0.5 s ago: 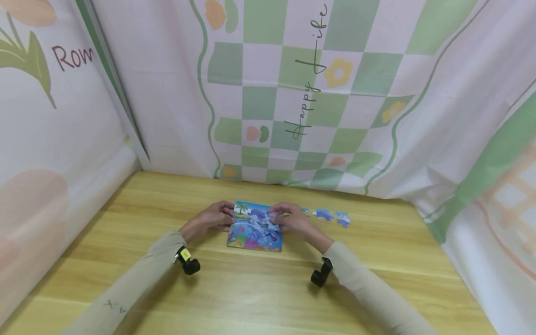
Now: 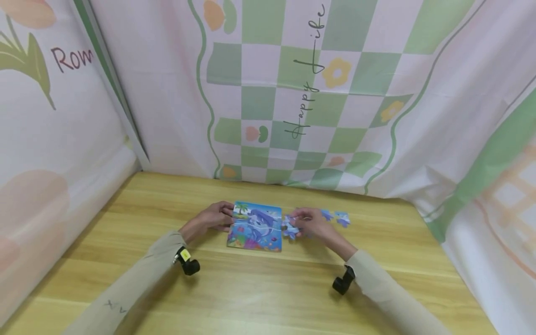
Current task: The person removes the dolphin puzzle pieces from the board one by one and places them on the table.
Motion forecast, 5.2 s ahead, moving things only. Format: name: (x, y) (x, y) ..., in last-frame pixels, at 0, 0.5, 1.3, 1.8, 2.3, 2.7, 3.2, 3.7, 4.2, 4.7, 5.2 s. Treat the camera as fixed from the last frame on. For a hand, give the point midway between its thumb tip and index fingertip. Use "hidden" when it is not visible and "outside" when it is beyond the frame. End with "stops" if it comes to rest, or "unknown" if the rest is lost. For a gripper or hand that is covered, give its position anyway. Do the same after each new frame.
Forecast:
dolphin face puzzle piece: (290, 228) (314, 226) (325, 231) stops
right hand: (301, 220) (328, 220) (339, 227) (340, 227) (335, 223) (319, 220) (297, 220) (283, 223) (278, 227) stops

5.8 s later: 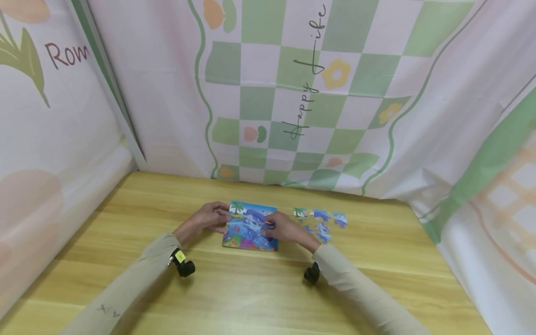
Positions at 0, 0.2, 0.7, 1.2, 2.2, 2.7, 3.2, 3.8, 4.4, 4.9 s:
blue sea edge puzzle piece: (268, 225) (268, 224) (275, 216) (293, 215) (342, 228) (344, 235) stops
right hand: (278, 232) (278, 231) (282, 221) (300, 214) (354, 224) (355, 231) (354, 232) (356, 230) (342, 223) (303, 227)

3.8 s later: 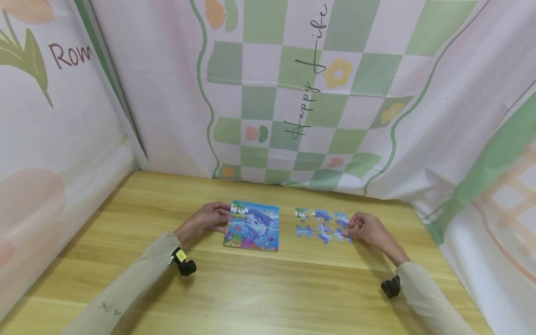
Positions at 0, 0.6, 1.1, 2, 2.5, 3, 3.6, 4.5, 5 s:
right hand: (357, 230) (344, 223) (304, 227) (259, 241) (258, 240) (250, 235) (247, 236) (248, 231) (248, 225)

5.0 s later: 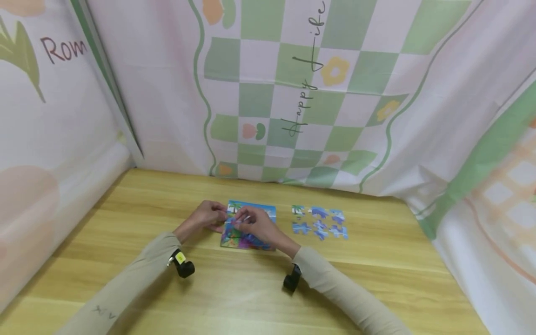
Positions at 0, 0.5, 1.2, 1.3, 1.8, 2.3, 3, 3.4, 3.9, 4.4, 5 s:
green coral corner puzzle piece: (235, 230) (245, 225) (278, 235) (283, 236) (297, 241) (303, 247) (302, 245) (302, 246) (303, 242) stops
right hand: (246, 223) (259, 219) (291, 228) (295, 229) (310, 235) (316, 243) (315, 241) (316, 239) (304, 236) (282, 235) (262, 236)

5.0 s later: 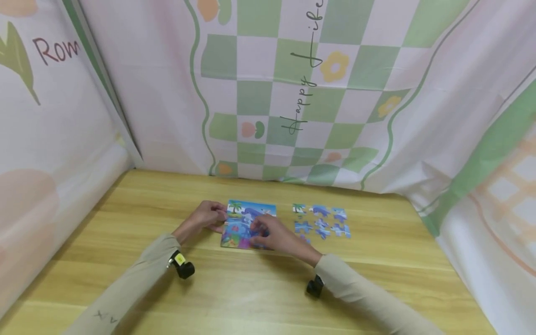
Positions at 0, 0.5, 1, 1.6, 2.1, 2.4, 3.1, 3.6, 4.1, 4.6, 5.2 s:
pink coral puzzle piece: (246, 242) (246, 242) (246, 242) (246, 242) (247, 241) (247, 241) (249, 237) (251, 230) (261, 233) (282, 229) (314, 232)
right hand: (262, 236) (258, 238) (259, 239) (260, 239) (260, 239) (260, 239) (262, 236) (267, 227) (277, 225) (297, 224) (328, 227)

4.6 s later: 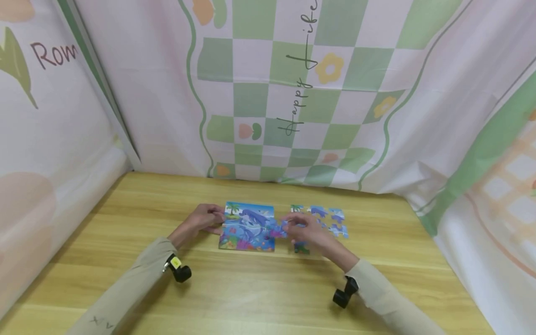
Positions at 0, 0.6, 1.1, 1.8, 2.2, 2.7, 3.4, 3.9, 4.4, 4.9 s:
pink coral puzzle piece: (279, 230) (311, 232) (322, 247) stops
right hand: (295, 225) (325, 228) (336, 242) (341, 245) (341, 246) (340, 242) (312, 233) (288, 234) (279, 234) (270, 236)

